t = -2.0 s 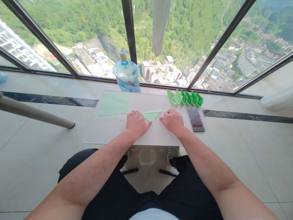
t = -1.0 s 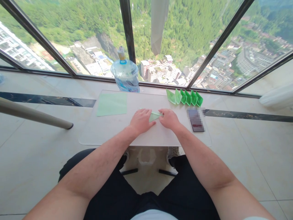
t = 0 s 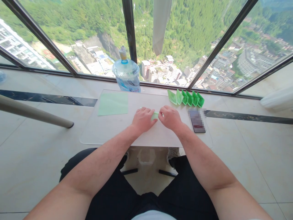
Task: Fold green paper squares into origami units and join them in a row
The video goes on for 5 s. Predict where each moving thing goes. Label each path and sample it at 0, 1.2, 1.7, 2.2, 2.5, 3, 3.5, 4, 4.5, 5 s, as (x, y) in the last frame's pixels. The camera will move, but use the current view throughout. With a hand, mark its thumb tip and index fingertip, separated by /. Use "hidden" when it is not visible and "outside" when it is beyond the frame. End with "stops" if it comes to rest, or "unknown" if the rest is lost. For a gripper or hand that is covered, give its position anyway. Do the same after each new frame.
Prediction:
left hand: (155, 119)/(155, 113) (147, 114)/(148, 112) (151, 117)/(153, 113) (148, 113)/(150, 115) (148, 114)/(149, 116) (149, 118)/(152, 117) (149, 118)/(152, 118) (150, 118)/(153, 117) stops

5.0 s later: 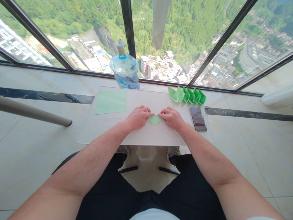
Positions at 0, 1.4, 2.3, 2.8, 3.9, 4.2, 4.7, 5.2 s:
left hand: (149, 116)/(154, 116) (156, 124)/(153, 114) (142, 109)/(145, 110) (141, 110)/(144, 111) (158, 127)/(154, 115) stops
right hand: (162, 116)/(158, 117) (157, 117)/(155, 114) (157, 112)/(155, 113) (158, 112)/(154, 112) (158, 114)/(153, 113) (158, 115)/(153, 113) (158, 116)/(153, 114) (160, 117)/(154, 116)

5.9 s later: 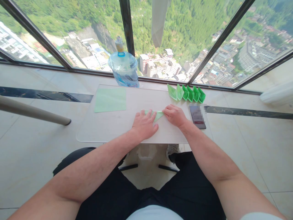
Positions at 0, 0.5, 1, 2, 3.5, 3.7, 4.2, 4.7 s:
left hand: (157, 124)/(156, 112) (157, 124)/(156, 112) (156, 121)/(157, 112) (156, 121)/(156, 112) (154, 122)/(145, 111) (154, 122)/(145, 111) (154, 123)/(149, 111) (151, 122)/(137, 109)
right hand: (164, 112)/(163, 114) (165, 115)/(161, 111) (163, 116)/(161, 115) (163, 116)/(164, 118) (168, 117)/(168, 117) (165, 116)/(166, 116) (156, 118)/(154, 115) (162, 118)/(164, 118)

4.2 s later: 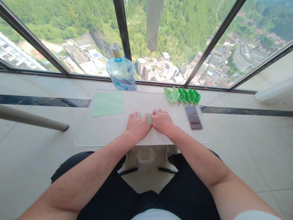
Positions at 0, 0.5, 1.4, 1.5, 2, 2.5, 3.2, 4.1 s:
light green folded origami paper: (149, 119) (150, 118) (149, 113) (149, 112) (150, 106) stops
left hand: (152, 125)/(146, 114) (148, 124)/(134, 112) (147, 116)/(140, 102) (147, 116)/(139, 102) (146, 108)/(143, 104) (152, 105)/(150, 99) (152, 105)/(151, 100) (151, 106)/(153, 102)
right hand: (153, 120)/(151, 117) (159, 120)/(161, 120) (155, 115)/(156, 111) (155, 114)/(156, 110) (154, 107)/(156, 110) (148, 110)/(151, 111) (147, 109)/(151, 111) (152, 107)/(152, 106)

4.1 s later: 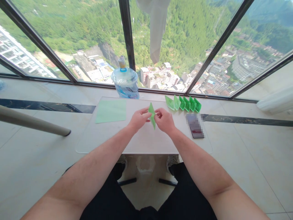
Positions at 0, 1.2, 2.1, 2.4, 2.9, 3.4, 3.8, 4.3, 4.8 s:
left hand: (153, 114)/(155, 110) (150, 116)/(152, 109) (149, 111)/(148, 109) (151, 115)/(149, 109) (148, 108)/(148, 107) (151, 110)/(144, 103) (149, 108)/(145, 108) (150, 110)/(149, 113) (151, 114)/(151, 116)
right hand: (154, 115)/(154, 114) (155, 117)/(151, 109) (150, 117)/(148, 108) (151, 115)/(150, 110) (155, 113)/(157, 105) (154, 112)/(156, 110) (151, 116)/(151, 114) (153, 114)/(153, 108) (153, 116)/(151, 115)

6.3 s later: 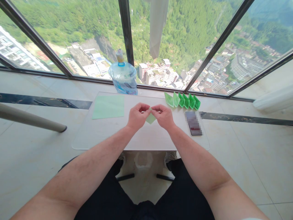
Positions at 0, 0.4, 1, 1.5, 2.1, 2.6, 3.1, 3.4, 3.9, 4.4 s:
left hand: (152, 110)/(149, 108) (153, 110)/(151, 112) (152, 110)/(152, 112) (151, 110)/(151, 113) (152, 110)/(152, 113) (151, 111)/(152, 112) (150, 110)/(150, 111) (146, 107)/(146, 107) (145, 106)/(145, 107) (143, 106)/(144, 107)

